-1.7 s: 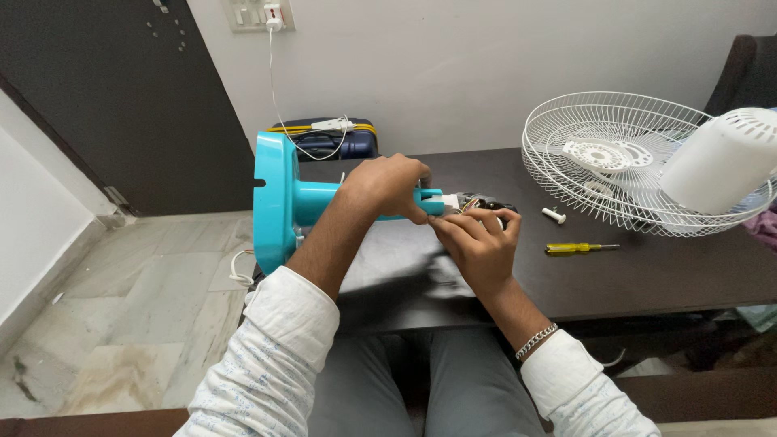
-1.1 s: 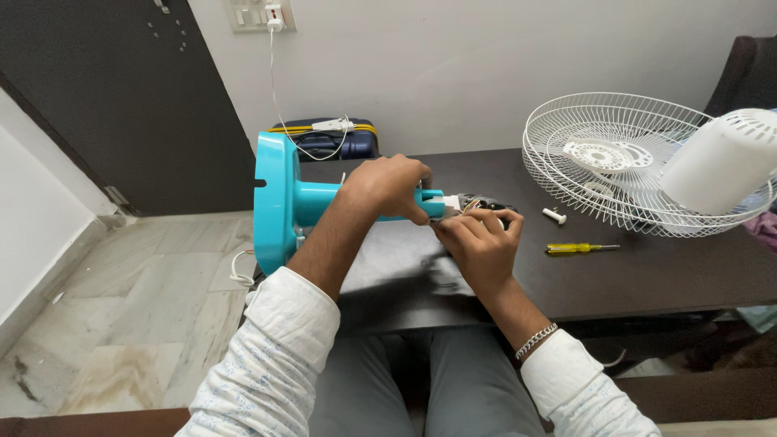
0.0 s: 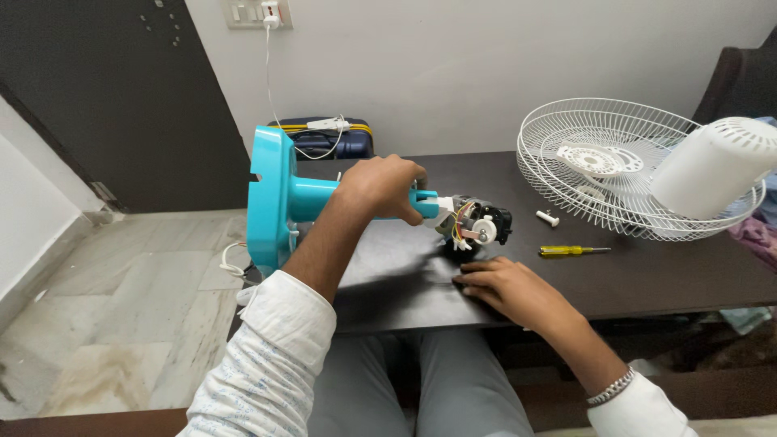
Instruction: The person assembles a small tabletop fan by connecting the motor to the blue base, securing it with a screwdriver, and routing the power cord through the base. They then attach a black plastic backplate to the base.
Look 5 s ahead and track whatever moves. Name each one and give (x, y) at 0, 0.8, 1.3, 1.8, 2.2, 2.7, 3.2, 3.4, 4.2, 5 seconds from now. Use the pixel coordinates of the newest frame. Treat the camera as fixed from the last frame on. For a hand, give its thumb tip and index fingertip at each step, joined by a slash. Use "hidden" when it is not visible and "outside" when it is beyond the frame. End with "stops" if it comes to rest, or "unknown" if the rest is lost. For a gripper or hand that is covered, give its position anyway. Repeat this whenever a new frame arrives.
fan motor assembly: (476, 225) (476, 217) (478, 211) (479, 208) stops
small metal nut: (455, 280) (454, 234) (437, 216) stops
left hand: (410, 226)/(416, 191) (414, 223)/(420, 186) stops
right hand: (468, 293)/(457, 278) (462, 241)/(460, 229) (444, 223)/(443, 214) (441, 220)/(441, 210) (443, 220)/(443, 209) (436, 219)/(442, 212) stops

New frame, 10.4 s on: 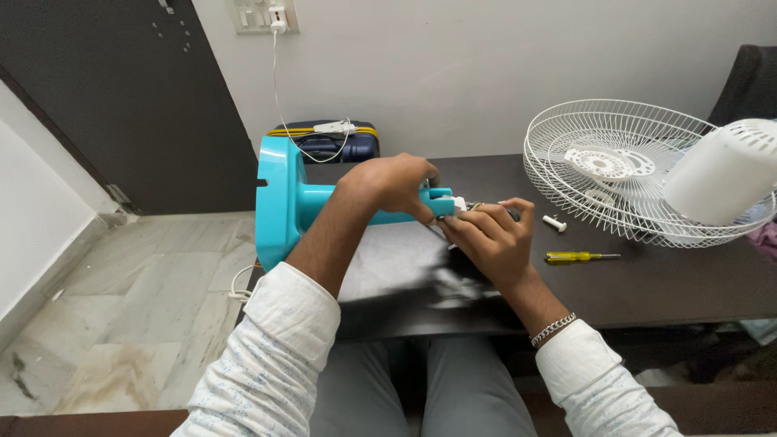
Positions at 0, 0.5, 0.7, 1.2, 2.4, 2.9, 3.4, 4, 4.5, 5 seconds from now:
fan motor assembly: (483, 206) (483, 213) (483, 212) (483, 213) (474, 230) (477, 235) (492, 229) (490, 223) stops
small metal nut: (437, 220) (433, 222) (432, 225) (433, 226) hidden hidden (436, 200) stops
left hand: (425, 228)/(428, 188) (417, 229)/(428, 191) (414, 231)/(424, 193) (414, 231)/(423, 192) (415, 231)/(425, 192) (416, 236)/(413, 200) (424, 228)/(428, 185) (437, 214)/(431, 168) (447, 201)/(434, 165) (441, 202)/(440, 163)
right hand: (440, 225)/(450, 222) (438, 229)/(439, 226) (430, 228)/(442, 225) (434, 230)/(449, 230) (445, 235)/(467, 215) (460, 273)/(495, 213) (493, 237)/(509, 196) (497, 225)/(500, 187) stops

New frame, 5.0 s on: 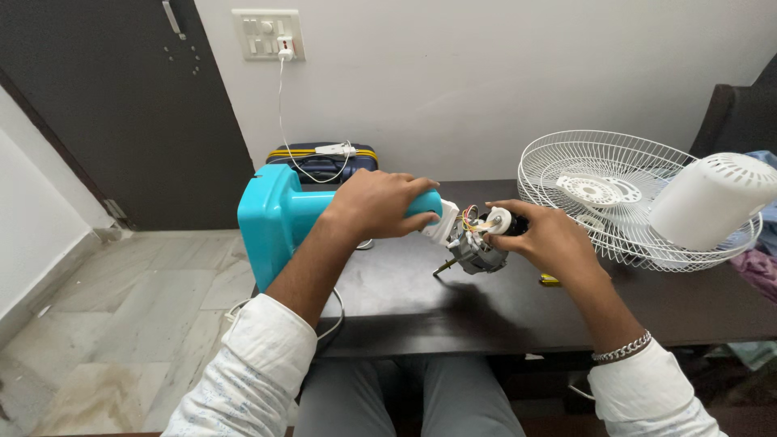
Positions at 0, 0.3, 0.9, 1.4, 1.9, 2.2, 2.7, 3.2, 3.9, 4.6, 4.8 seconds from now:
blue fan base: (294, 217) (291, 217) (284, 222) (300, 218) (309, 207) (307, 228) (312, 230) (297, 241) (304, 236) stops
fan motor assembly: (482, 239) (482, 240) (479, 241) (480, 249) (472, 257) (467, 266) (469, 264) (466, 261) (466, 258) (467, 272) (467, 272)
white wing knob: hidden hidden hidden hidden (425, 212) (409, 223) (404, 229) stops
left hand: (434, 222)/(433, 185) (428, 236)/(431, 185) (408, 252)/(408, 201) (406, 250)/(411, 216) (404, 247)/(418, 218) (395, 258)/(408, 235) (384, 273)/(370, 279) (374, 242)/(379, 244) (390, 243)/(390, 245) stops
right hand: (487, 246)/(492, 212) (488, 248)/(491, 212) (480, 253)/(497, 215) (477, 265)/(503, 233) (476, 281)/(514, 231) (476, 263)/(503, 222) (467, 266)/(479, 228) (462, 279)/(474, 224) (473, 270)/(470, 222) (447, 238)/(431, 218) (420, 242)/(403, 225)

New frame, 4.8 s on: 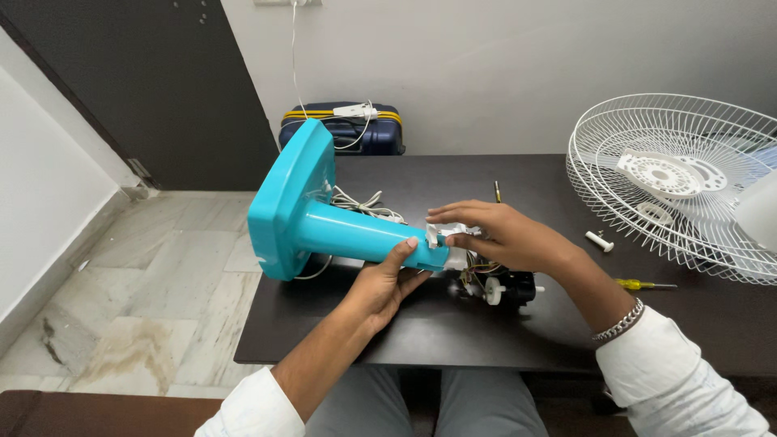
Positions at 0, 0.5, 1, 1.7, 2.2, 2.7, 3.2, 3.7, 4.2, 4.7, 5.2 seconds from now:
white wing knob: (432, 234) (428, 233) (434, 238) (429, 242) (427, 247) (427, 249) (427, 250) (428, 245) (426, 249) (431, 246) (429, 243)
right hand: (448, 242)/(427, 220) (425, 250)/(414, 219) (426, 250)/(423, 228) (428, 247)/(418, 228) (425, 248)/(412, 227) (421, 244)/(431, 227) (428, 250)/(417, 229) (423, 245)/(418, 225) (445, 249)/(414, 224) (442, 246)/(417, 236) (430, 246)/(410, 233)

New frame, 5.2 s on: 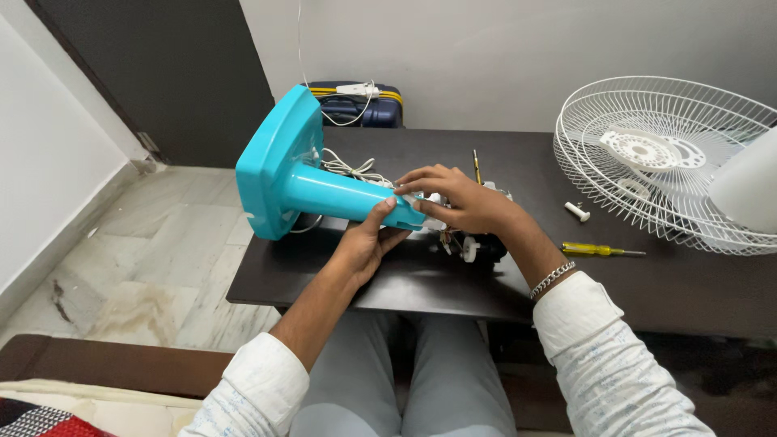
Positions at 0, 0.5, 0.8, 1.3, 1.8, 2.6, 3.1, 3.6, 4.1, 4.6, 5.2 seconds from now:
right hand: (416, 207)/(398, 195) (405, 210)/(399, 188) (402, 206)/(401, 187) (398, 198)/(407, 185) (396, 194)/(412, 192) (418, 217)/(391, 195) (414, 220)/(391, 195) (400, 213)/(391, 188) (428, 239)/(429, 197) (433, 238)/(428, 195) (426, 245)/(407, 186)

